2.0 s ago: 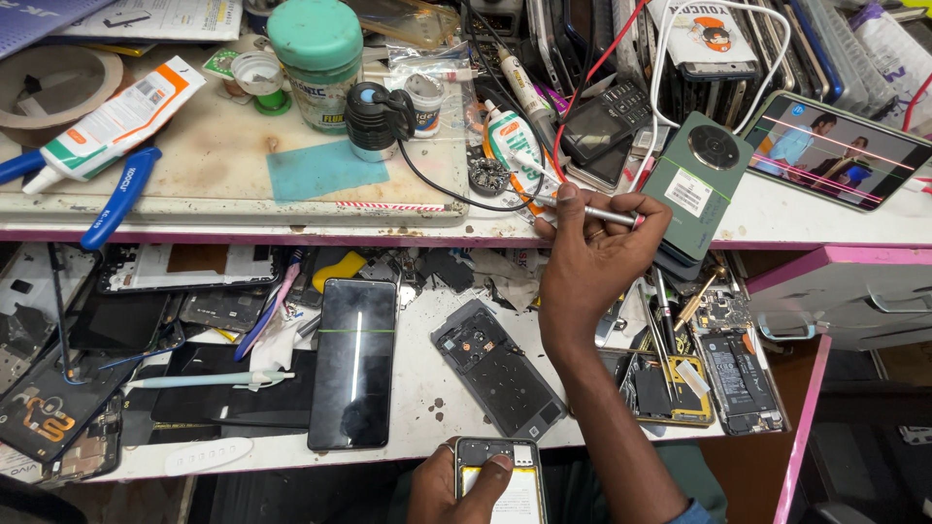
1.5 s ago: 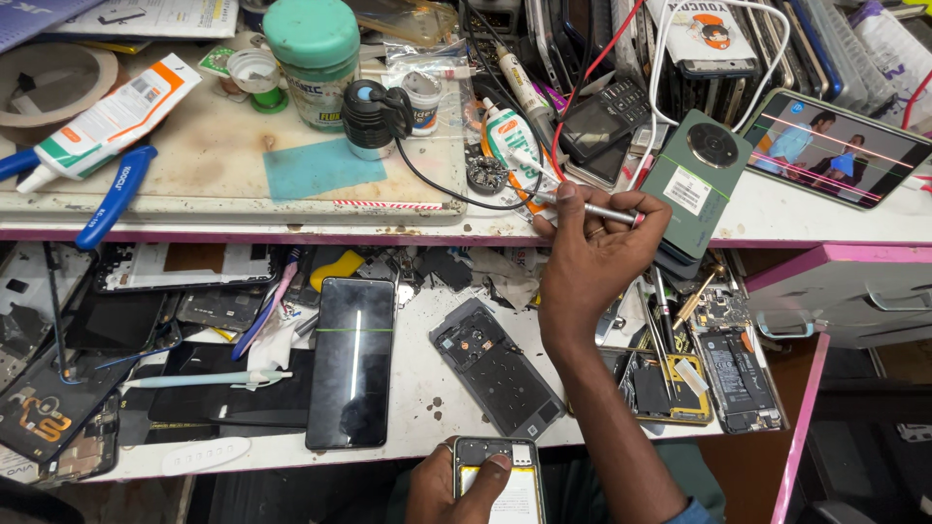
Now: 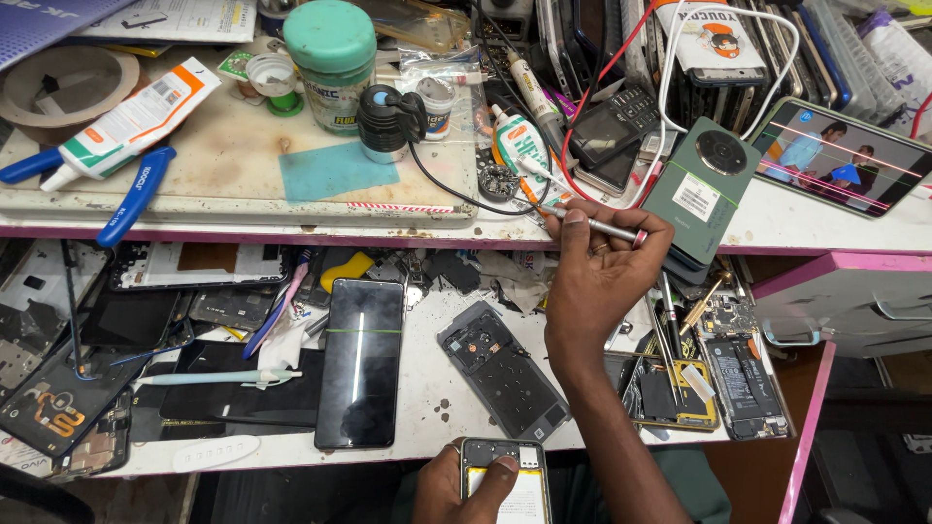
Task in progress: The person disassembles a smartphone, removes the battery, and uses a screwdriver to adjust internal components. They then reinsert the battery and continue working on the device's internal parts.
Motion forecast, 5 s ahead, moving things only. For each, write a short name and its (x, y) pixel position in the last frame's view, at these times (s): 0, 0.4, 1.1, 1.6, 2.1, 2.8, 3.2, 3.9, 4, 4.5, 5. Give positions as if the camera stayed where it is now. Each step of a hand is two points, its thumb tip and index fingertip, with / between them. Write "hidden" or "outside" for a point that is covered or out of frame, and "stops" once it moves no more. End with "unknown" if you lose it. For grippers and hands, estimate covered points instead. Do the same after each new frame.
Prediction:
silver precision screwdriver with red cap: (599, 226) (599, 226) (584, 216) (580, 220) stops
right hand: (578, 212)/(615, 213) (577, 211)/(612, 211) (564, 209)/(592, 201) (559, 211)/(586, 204) stops

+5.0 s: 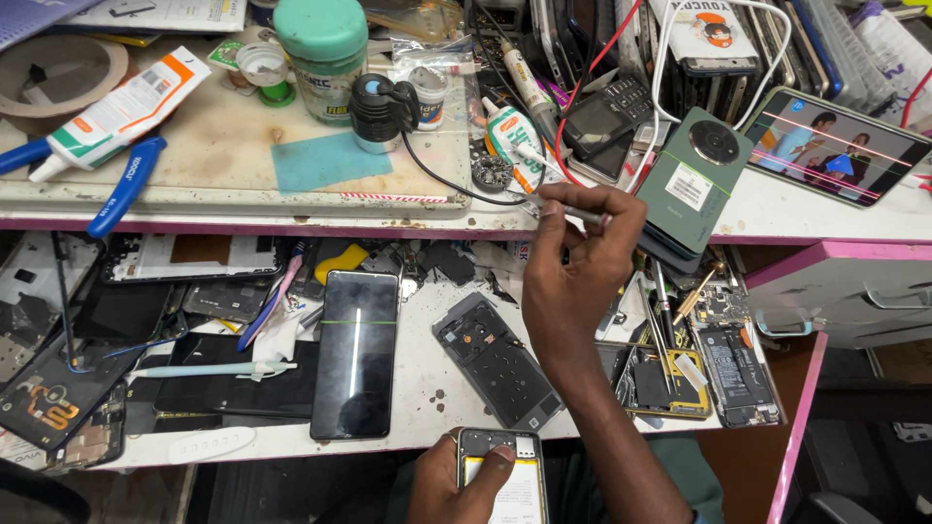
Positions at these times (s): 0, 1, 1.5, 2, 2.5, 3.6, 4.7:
silver precision screwdriver with red cap: (574, 213) (579, 215) (573, 215) (578, 215) (583, 218) (580, 221) (597, 382)
right hand: (552, 205)/(580, 198) (556, 202)/(580, 200) (559, 201)/(575, 202) (559, 201)/(577, 204) (563, 199)/(576, 206) (563, 202)/(573, 208) (581, 383)/(607, 371)

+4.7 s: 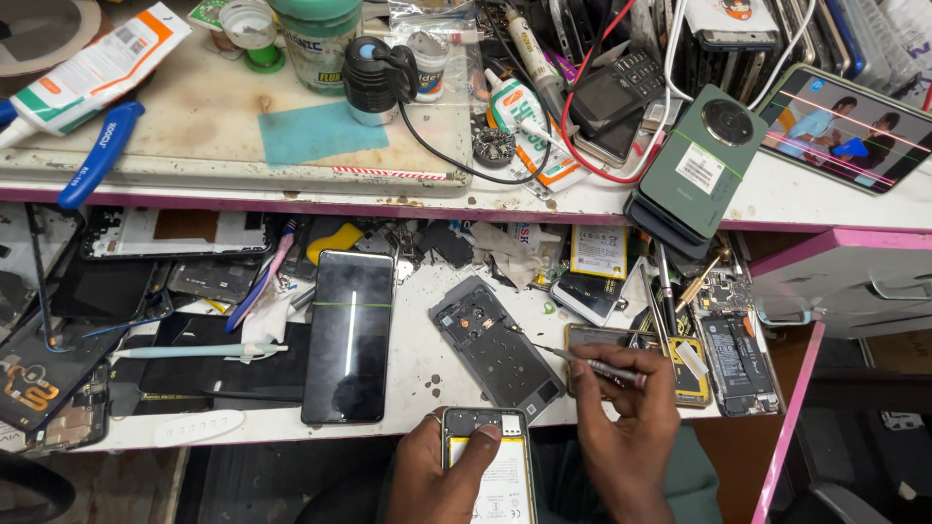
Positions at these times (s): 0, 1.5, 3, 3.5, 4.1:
silver precision screwdriver with red cap: (597, 367) (623, 386) (607, 409) stops
left hand: (495, 426)/(496, 412) (487, 418)/(490, 414) (481, 412)/(485, 407) stops
right hand: (581, 367)/(608, 356) (616, 385)/(639, 369) (604, 410)/(625, 386) stops

